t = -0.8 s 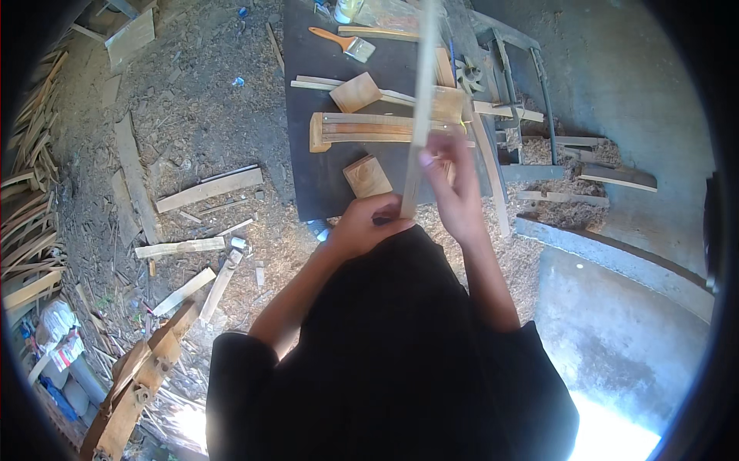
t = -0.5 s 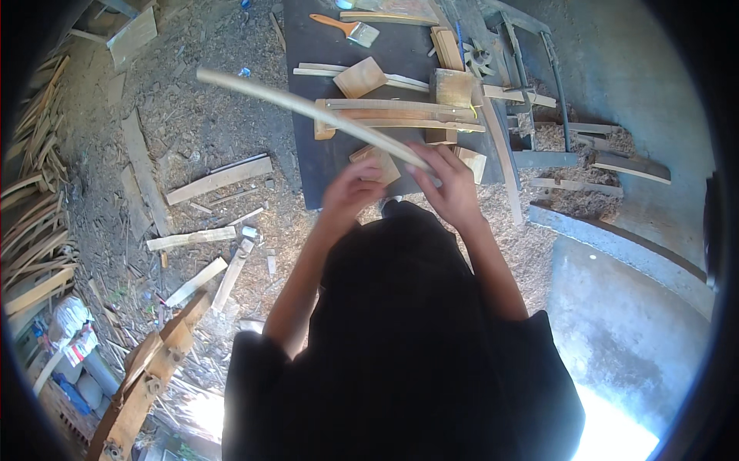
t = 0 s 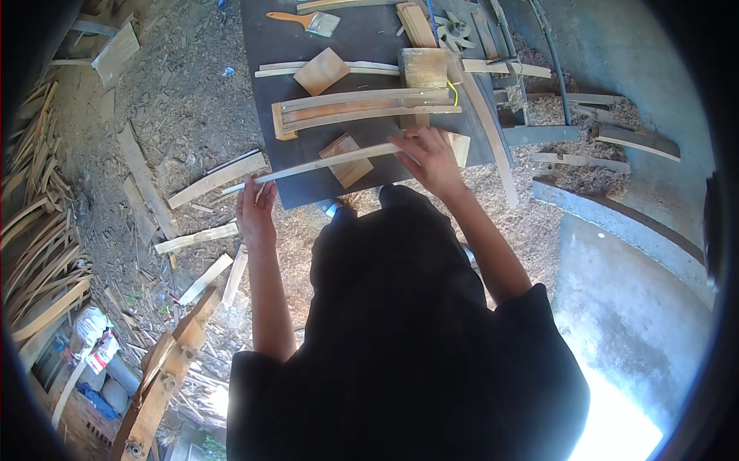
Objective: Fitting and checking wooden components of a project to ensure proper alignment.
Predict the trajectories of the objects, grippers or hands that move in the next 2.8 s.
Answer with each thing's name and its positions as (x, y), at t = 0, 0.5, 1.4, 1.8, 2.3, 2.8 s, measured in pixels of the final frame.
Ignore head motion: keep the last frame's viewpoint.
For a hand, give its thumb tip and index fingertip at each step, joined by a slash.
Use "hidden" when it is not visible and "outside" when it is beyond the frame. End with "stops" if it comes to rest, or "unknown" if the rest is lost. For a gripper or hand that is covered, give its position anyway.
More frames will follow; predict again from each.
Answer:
long thin curved wooden strip: (314, 165) (339, 139) (318, 131) (315, 131) (327, 137) (327, 137)
left hand: (247, 180)/(258, 175) (236, 173)/(246, 172) (244, 148)/(246, 148) (257, 151)/(264, 152) (478, 285)/(465, 272) (457, 454)/(474, 441)
right hand: (403, 157)/(396, 141) (427, 134)/(439, 117) (429, 123)/(437, 123) (431, 133)/(437, 131) (437, 125)/(436, 124) (415, 198)/(407, 177)

